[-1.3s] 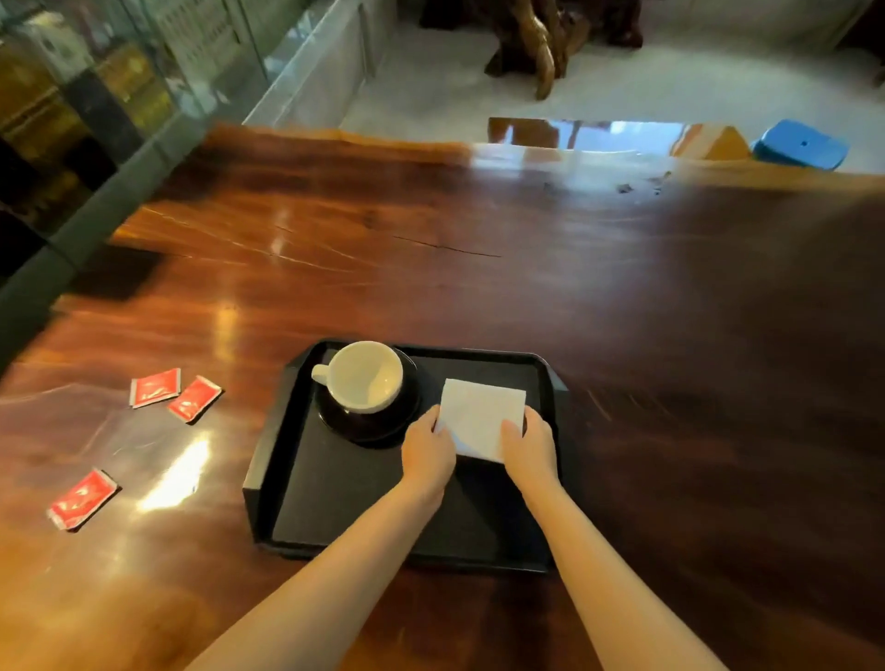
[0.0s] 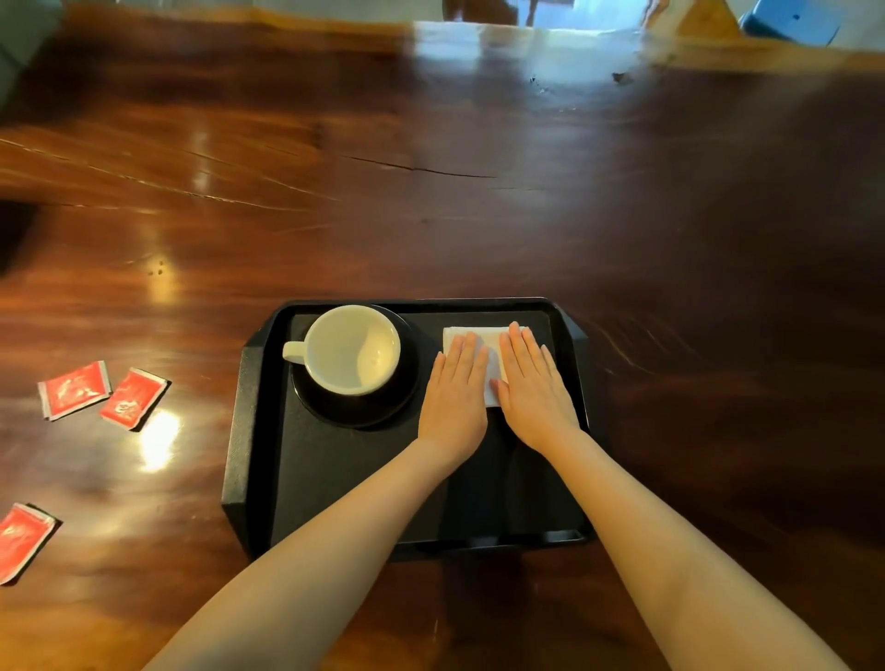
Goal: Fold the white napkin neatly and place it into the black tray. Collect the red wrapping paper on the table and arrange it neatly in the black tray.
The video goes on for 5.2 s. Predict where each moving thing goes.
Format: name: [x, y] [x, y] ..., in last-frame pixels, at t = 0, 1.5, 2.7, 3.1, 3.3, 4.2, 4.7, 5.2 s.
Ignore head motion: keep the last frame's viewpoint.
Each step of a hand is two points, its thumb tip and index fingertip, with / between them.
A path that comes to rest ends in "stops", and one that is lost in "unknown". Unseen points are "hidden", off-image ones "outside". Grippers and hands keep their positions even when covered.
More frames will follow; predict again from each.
red wrapper packet: [19, 541] [19, 541] [21, 500] [27, 463] [13, 461] [7, 471] outside [31, 390]
red wrapper packet: [134, 398] [134, 398] [142, 404] [85, 422] [51, 431] [10, 462] outside [38, 370]
red wrapper packet: [75, 390] [75, 390] [75, 390] [75, 390] [75, 390] [78, 388] [10, 404] [72, 393]
left hand: [478, 382]/[478, 333] [57, 633]/[84, 627] outside/[8, 485] outside/[16, 449] outside/[12, 437] outside/[1, 454] outside [20, 374]/[28, 356]
right hand: [496, 375]/[510, 328] [222, 547]/[259, 532] [128, 405]/[143, 371] [79, 406]/[90, 393] [51, 410]/[55, 398] [71, 389]/[81, 365] outside [49, 391]/[44, 356]

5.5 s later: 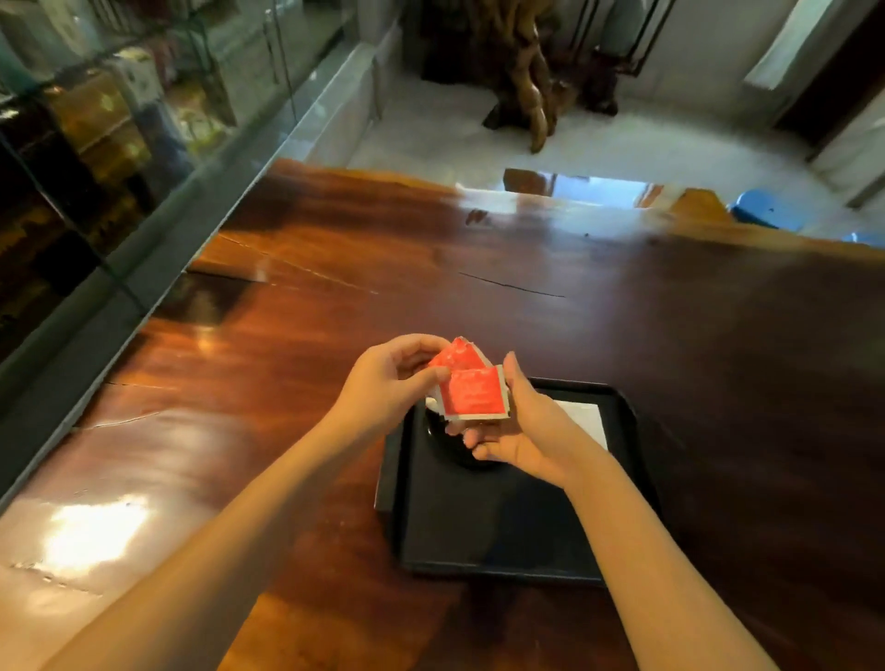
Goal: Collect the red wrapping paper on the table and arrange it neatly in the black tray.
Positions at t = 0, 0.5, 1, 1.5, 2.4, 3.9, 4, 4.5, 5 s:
red wrapper packet: [451, 364] [654, 471] [583, 532] [507, 521] [489, 518] stops
red wrapper packet: [463, 362] [665, 493] [603, 549] [566, 524] [522, 518] [517, 520] stops
red wrapper packet: [474, 392] [668, 493] [597, 549] [578, 533] [540, 524] [535, 526] stops
left hand: [448, 370]/[459, 353] [620, 460]/[649, 459] [559, 524]/[545, 484] [489, 516]/[484, 484] [491, 535]/[482, 492] [503, 543]/[490, 487] [503, 542]/[490, 487] [488, 552]/[482, 486] [490, 547]/[482, 489]
right hand: [494, 359]/[448, 396] [658, 460]/[634, 437] [587, 521]/[590, 495] [565, 506]/[572, 487] [522, 512]/[525, 491] [528, 551]/[536, 487] [529, 551]/[535, 490] stops

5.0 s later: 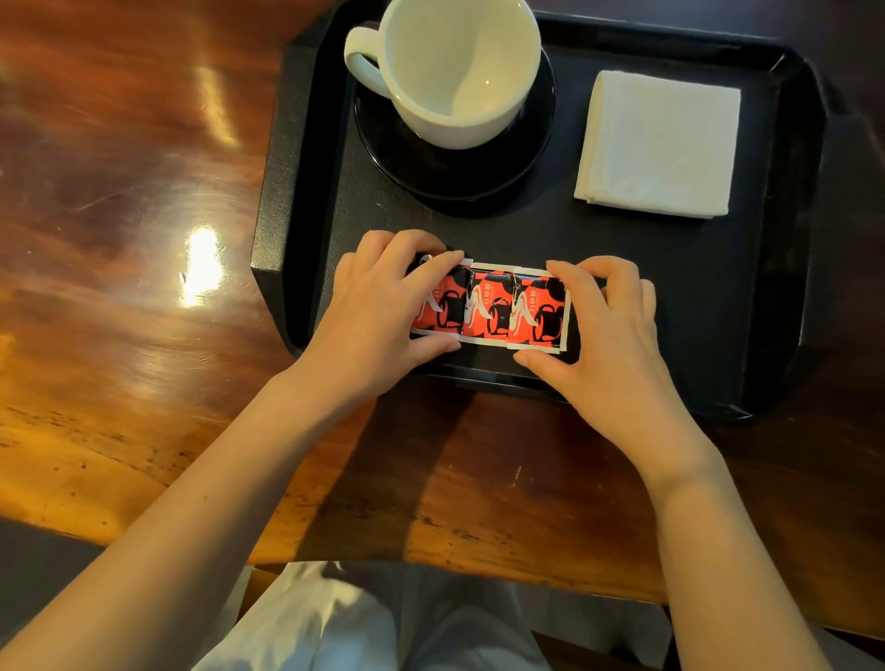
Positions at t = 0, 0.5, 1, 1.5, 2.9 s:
red wrapper packet: [441, 297] [446, 297] [471, 296] [474, 296] [510, 296]
red wrapper packet: [489, 304] [493, 305] [516, 304] [513, 305] [552, 296]
red wrapper packet: [539, 310] [540, 311] [562, 316] [556, 316] [603, 295]
left hand: [458, 337]/[454, 246] [474, 339]/[467, 250] [492, 336]/[490, 247] [495, 335]/[494, 246] [544, 336]/[526, 245]
right hand: [520, 347]/[551, 258] [520, 347]/[554, 259] [539, 349]/[580, 263] [534, 348]/[574, 262] [585, 333]/[611, 239]

